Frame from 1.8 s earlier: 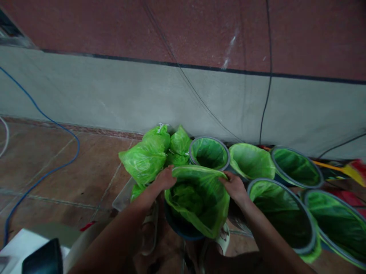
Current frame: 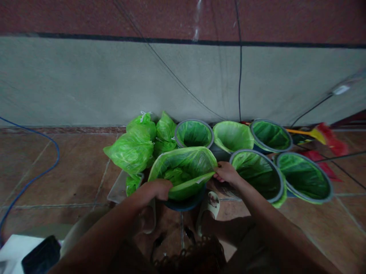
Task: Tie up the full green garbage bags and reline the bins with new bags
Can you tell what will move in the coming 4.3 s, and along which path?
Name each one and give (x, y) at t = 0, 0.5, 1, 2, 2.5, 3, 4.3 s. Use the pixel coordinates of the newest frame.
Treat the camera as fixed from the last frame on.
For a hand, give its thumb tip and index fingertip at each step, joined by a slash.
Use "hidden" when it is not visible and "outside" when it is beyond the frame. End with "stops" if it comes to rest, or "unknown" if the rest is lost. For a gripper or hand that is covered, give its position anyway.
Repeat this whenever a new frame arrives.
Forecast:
full green garbage bag with white drawstring: (184, 174) (181, 169) (180, 172) (180, 173) (181, 179) (173, 183) (180, 182)
left hand: (164, 199)/(167, 200) (191, 187)/(198, 177) (187, 181)/(188, 184) (163, 156)/(163, 158) (177, 143)/(179, 146) (183, 141)/(192, 146) unknown
right hand: (213, 170)/(212, 170) (211, 168)/(210, 167) (200, 171)/(196, 165) (194, 174)/(191, 177) (198, 150)/(199, 152) (181, 161)/(180, 167) (188, 156)/(193, 165)

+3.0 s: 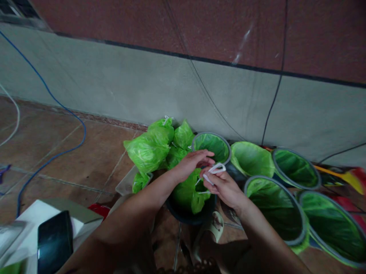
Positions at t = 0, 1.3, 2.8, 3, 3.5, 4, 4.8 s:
right hand: (204, 172)/(200, 177) (208, 168)/(211, 178) (215, 170)/(210, 172) (215, 174)/(213, 178) (212, 178)/(210, 183) (209, 169)/(212, 178) (203, 177)/(202, 180)

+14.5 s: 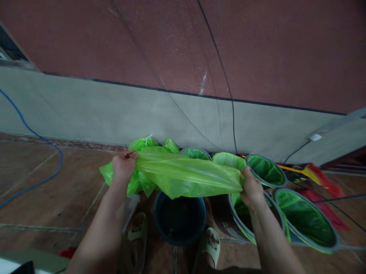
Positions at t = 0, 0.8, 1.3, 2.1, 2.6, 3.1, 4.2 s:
empty green garbage bag: (188, 176) (182, 191) (187, 183) (197, 185) (190, 186) (184, 184) (178, 171)
left hand: (138, 154)/(136, 153) (140, 151)/(138, 151) (141, 154)/(136, 152) (152, 159)/(150, 155) (140, 151)/(138, 154) (136, 151)/(130, 143) (172, 159)/(176, 156)
right hand: (243, 166)/(234, 172) (209, 177)/(196, 191) (233, 172)/(235, 174) (242, 173)/(244, 170) (232, 176)/(235, 168) (228, 172)/(231, 172) (194, 184)/(190, 181)

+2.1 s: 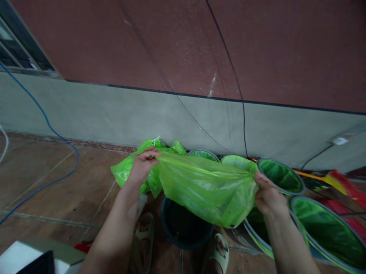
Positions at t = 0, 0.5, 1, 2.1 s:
empty green garbage bag: (206, 187) (199, 188) (192, 185) (187, 173)
left hand: (162, 160)/(160, 156) (150, 152)/(148, 154) (146, 151)/(141, 144) (181, 160)/(185, 158)
right hand: (254, 177)/(256, 174) (243, 179)/(246, 172) (239, 175)/(242, 175) (203, 186)/(199, 183)

